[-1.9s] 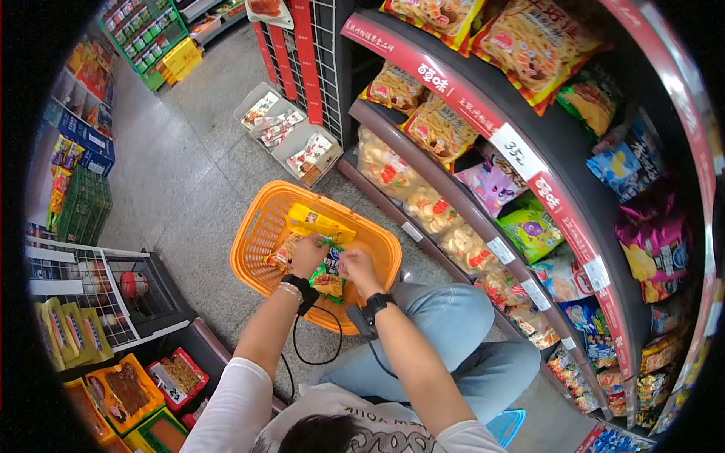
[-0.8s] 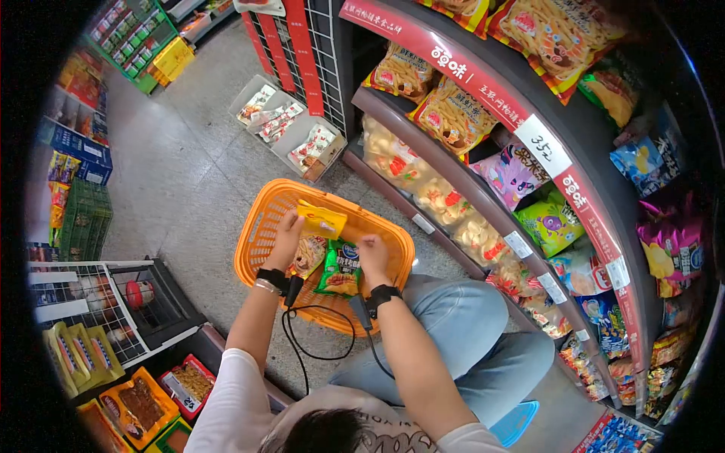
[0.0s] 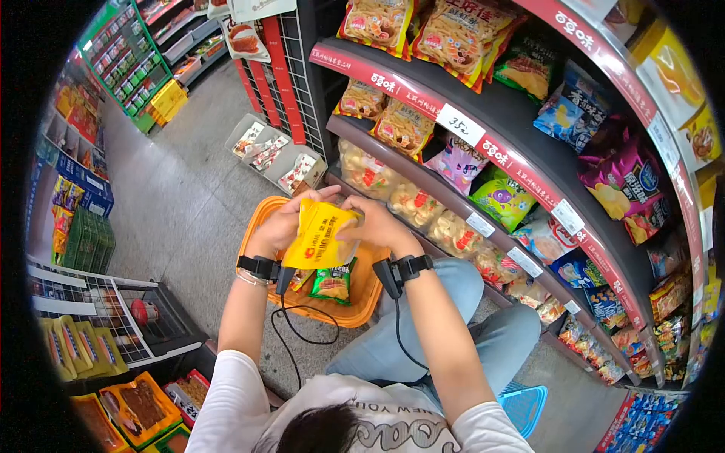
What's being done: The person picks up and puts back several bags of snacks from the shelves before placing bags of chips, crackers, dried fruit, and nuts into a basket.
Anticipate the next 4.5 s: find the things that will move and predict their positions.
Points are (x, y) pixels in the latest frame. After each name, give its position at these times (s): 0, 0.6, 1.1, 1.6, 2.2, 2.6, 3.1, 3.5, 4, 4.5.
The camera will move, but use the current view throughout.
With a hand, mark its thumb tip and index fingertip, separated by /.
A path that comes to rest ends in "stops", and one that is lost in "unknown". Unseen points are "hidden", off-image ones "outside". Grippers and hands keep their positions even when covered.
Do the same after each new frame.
yellow cashew nut bag: (323, 234) (381, 195) (544, 181) hidden hidden hidden hidden hidden hidden (701, 131)
left hand: (317, 208)/(323, 202) (372, 250)/(358, 199) (503, 247)/(484, 172) (705, 219)/(706, 167) (703, 182)/(705, 157) unknown
right hand: (342, 237)/(344, 215) (398, 203)/(405, 212) (518, 252)/(539, 213) (716, 231)/(717, 229) unknown

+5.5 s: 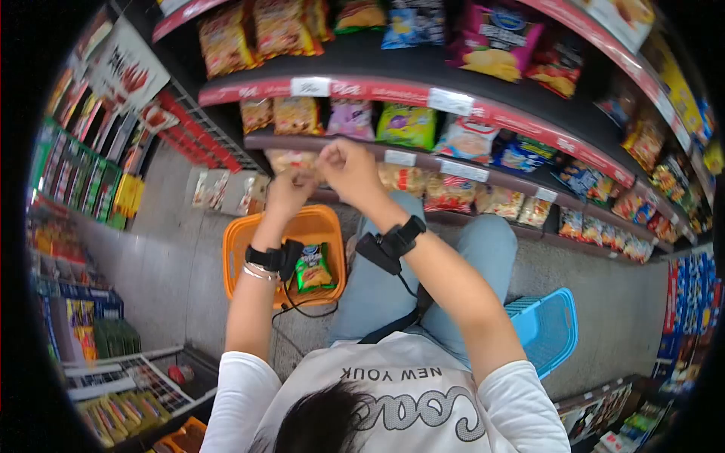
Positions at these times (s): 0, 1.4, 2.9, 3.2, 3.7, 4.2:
green barbecue chips bag: (314, 267) (314, 258) (296, 185) (325, 106) (352, 17) (353, 17)
left hand: (313, 182)/(310, 175) (316, 265)/(309, 265) (279, 232)/(277, 214) (307, 158)/(283, 119) (337, 27)/(319, 24) (337, 39)/(314, 23)
right hand: (318, 162)/(324, 159) (300, 249)/(307, 248) (298, 203)/(307, 181) (322, 144)/(350, 93) (351, 23)/(378, 3) (361, 37)/(384, 11)

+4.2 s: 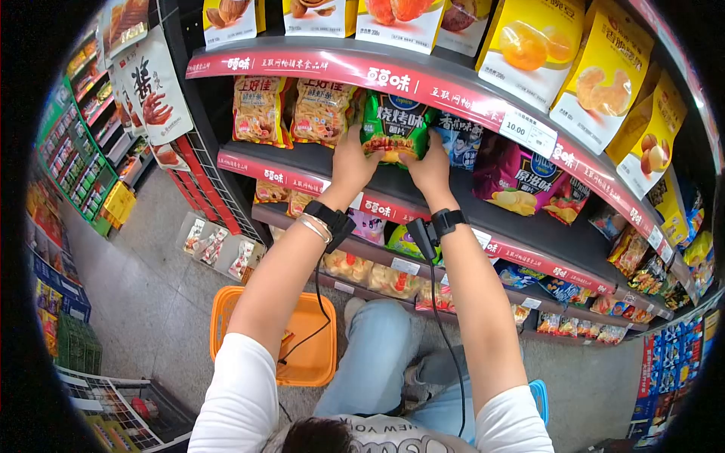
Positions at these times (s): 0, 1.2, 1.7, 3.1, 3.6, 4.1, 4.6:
yellow-red shrimp cracker bag: (284, 336) (284, 336) (269, 336) (272, 328) (278, 288) (286, 219) (311, 123)
left hand: (379, 151)/(360, 126) (268, 332)/(262, 332) (265, 338)/(251, 329) (258, 333)/(257, 336) (275, 317)/(254, 288) (283, 246)/(272, 221) (303, 142)/(288, 123)
right hand: (402, 154)/(430, 129) (261, 317)/(266, 313) (280, 321)/(283, 321) (275, 326)/(282, 324) (285, 315)/(300, 274) (304, 253)/(325, 211) (319, 152)/(350, 129)

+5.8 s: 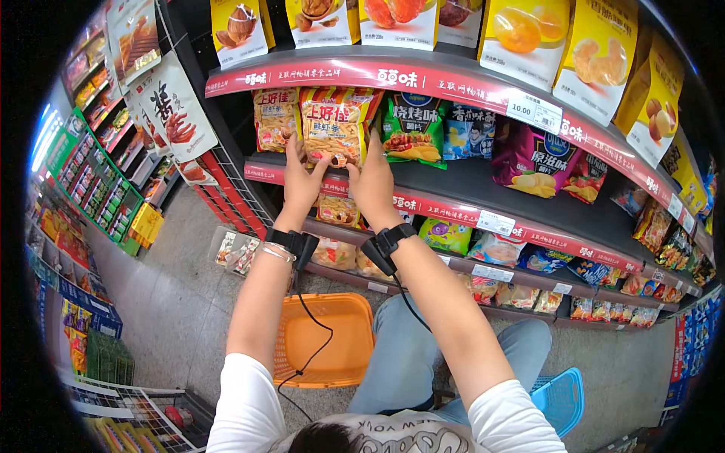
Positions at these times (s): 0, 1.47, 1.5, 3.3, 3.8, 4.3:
left hand: (327, 157)/(297, 132) (451, 334)/(454, 325) (456, 335)/(458, 325) (315, 378)/(311, 376) unknown
right hand: (351, 168)/(375, 133) (582, 447)/(584, 447) (575, 447)/(578, 447) (511, 440)/(514, 436) unknown

